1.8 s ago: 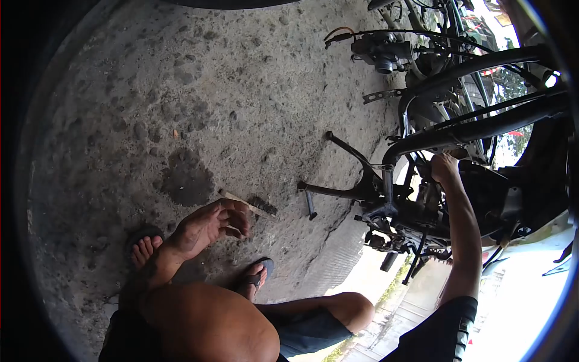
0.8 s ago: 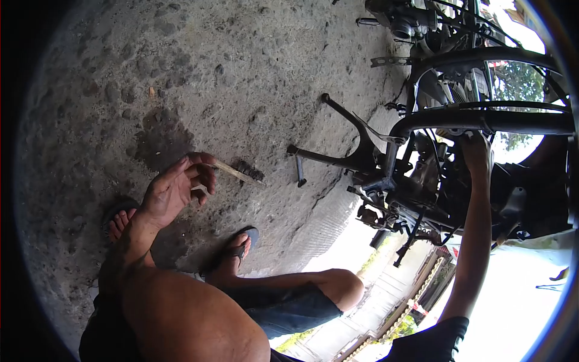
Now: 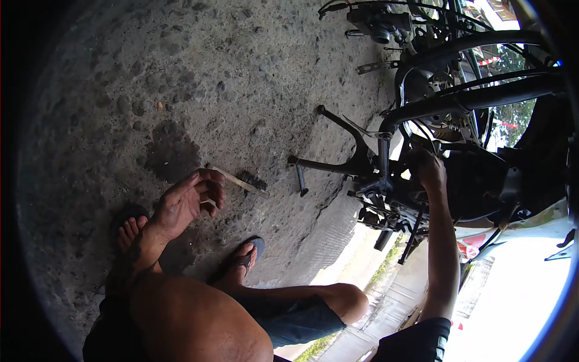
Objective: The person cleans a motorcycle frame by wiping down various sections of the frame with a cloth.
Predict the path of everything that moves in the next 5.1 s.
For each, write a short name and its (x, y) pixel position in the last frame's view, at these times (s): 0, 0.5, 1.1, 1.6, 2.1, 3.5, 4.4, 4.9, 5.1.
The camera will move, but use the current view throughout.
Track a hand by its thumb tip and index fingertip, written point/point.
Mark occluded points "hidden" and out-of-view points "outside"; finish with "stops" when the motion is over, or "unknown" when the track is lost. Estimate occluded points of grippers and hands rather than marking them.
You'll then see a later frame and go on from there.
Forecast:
dirty grey-brown cloth: (419, 149) (425, 151) (421, 146) (415, 139) (414, 135) (404, 143) (396, 175) (400, 193) (396, 194)
left hand: (193, 173)/(221, 179) (192, 169)/(218, 175) (171, 160)/(199, 163) (181, 157)/(207, 163) (193, 160)/(217, 165) (199, 164)/(226, 170) (187, 169)/(213, 174) (182, 172)/(208, 175) (188, 172)/(214, 176)
right hand: (417, 156)/(417, 152) (437, 157)/(436, 155) (422, 158)/(423, 157) (419, 133)/(420, 130) (413, 122)/(415, 124) (405, 139)/(407, 140) (399, 175)/(394, 171) (400, 191)/(399, 190) (397, 199)/(390, 195)

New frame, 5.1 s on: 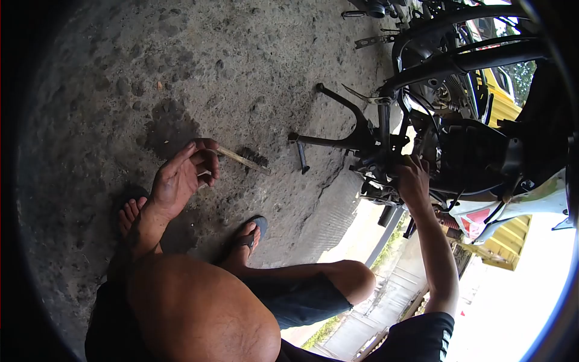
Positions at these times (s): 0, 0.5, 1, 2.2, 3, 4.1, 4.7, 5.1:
dirty grey-brown cloth: (398, 166) (410, 183) (433, 196) (347, 173) (368, 165) (367, 177) (350, 182) (336, 127)
left hand: (188, 141)/(214, 146) (188, 143)/(212, 145) (177, 139)/(202, 138) (201, 151)/(216, 151) (209, 156)/(217, 159) (295, 163)/(289, 167) (355, 169)/(333, 163) (354, 119)/(344, 108)
right hand: (399, 171)/(393, 167) (410, 187)/(409, 178) (438, 186)/(434, 181) (335, 181)/(344, 168) (363, 166)/(381, 175) (349, 185)/(380, 177) (352, 183)/(368, 165) (329, 198)/(338, 181)

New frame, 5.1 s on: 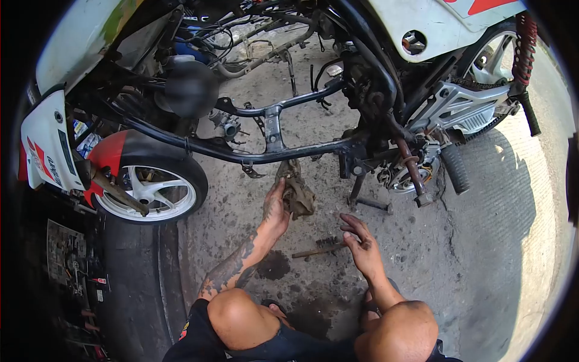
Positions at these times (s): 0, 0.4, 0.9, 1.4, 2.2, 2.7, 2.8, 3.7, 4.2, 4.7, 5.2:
dirty grey-brown cloth: (296, 191) (314, 165) (308, 125) (330, 109) (313, 133) (316, 112) (319, 112) (341, 100) (320, 137) (303, 145) (284, 180)
left hand: (286, 179)/(293, 174) (310, 148)/(315, 147) (291, 120)/(298, 117) (318, 101)/(324, 97) (303, 116)/(309, 115) (315, 106)/(319, 107) (322, 103)/(325, 106) (341, 96)/(346, 102) (323, 134)/(331, 134) (270, 172)/(276, 157) (279, 187)/(289, 181)
right hand: (340, 238)/(340, 217) (337, 247)/(331, 241) (357, 264)/(354, 257) (365, 272)/(363, 267) (365, 268)/(363, 265) (370, 268)/(368, 263) (371, 269)/(368, 264) (383, 271)/(380, 268) (379, 265)/(375, 261) (384, 266)/(379, 262) (349, 253)/(345, 241)

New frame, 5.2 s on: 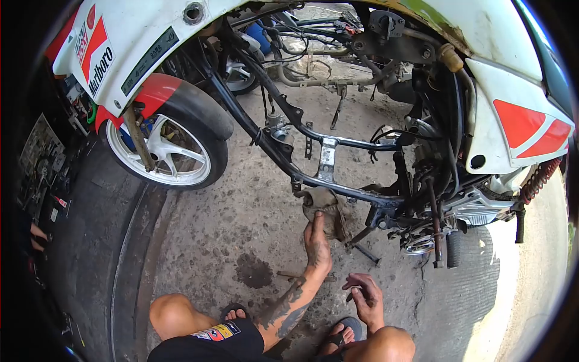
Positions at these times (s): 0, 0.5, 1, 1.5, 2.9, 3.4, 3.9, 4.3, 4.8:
dirty grey-brown cloth: (324, 208) (331, 212) (321, 197) (322, 198) (324, 165) (291, 177) (280, 171) (305, 164) (294, 184)
left hand: (319, 213)/(326, 211) (243, 185)/(280, 199) (212, 186)/(240, 187) (204, 185)/(230, 184) (237, 178)/(258, 182) (273, 178)/(273, 179) (278, 164)/(284, 157) (306, 137)/(307, 132) (301, 173)/(299, 171)
right hand: (353, 288)/(353, 277) (331, 179)/(334, 167) (321, 168)/(327, 159) (319, 166)/(324, 158) (314, 143)/(315, 132) (318, 156)/(324, 131) (324, 172)/(333, 155) (324, 177)/(329, 161) (328, 167)/(334, 151)

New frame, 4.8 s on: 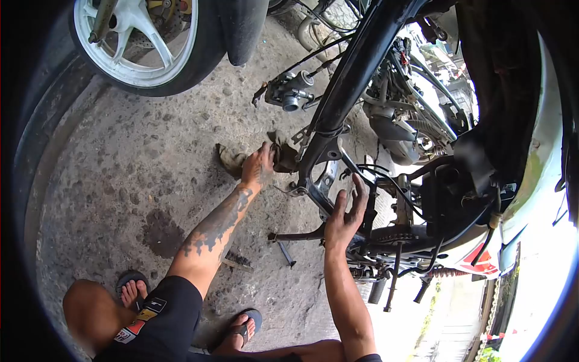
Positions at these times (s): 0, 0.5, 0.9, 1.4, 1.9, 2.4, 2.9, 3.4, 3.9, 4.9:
dirty grey-brown cloth: (258, 157) (274, 139) (295, 91) (305, 80) (275, 121) (245, 142) (293, 171) (326, 251) (313, 236) (244, 194)
left hand: (274, 150)/(270, 144) (321, 100)/(318, 101) (348, 61)/(348, 46) (359, 52)/(363, 38) (315, 126)/(319, 123) (352, 86)/(347, 79) (287, 186)/(279, 177) (344, 229)/(358, 203) (303, 200)/(301, 206) (192, 199)/(249, 166)
right hand: (344, 191)/(356, 176) (336, 190)/(347, 178) (337, 191)/(346, 182) (336, 191)/(342, 180) (338, 191)/(346, 180) (366, 201)/(374, 189) (380, 204)/(386, 186) (311, 273)/(357, 216) (355, 267)/(353, 206) (206, 287)/(241, 191)

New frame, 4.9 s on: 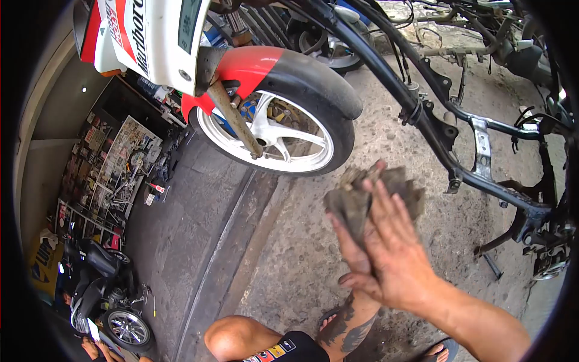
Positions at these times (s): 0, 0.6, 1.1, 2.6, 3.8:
dirty grey-brown cloth: (366, 201) (392, 205) (455, 219) (451, 255) (489, 236)
left hand: (330, 213)/(371, 181) (377, 199)/(409, 180) (445, 227)/(468, 207) (459, 259)/(475, 217) (451, 282)/(435, 296)
right hand: (345, 276)/(357, 198) (402, 253)/(398, 192) (455, 224)/(453, 206) (438, 297)/(442, 238) (497, 235)/(508, 232)

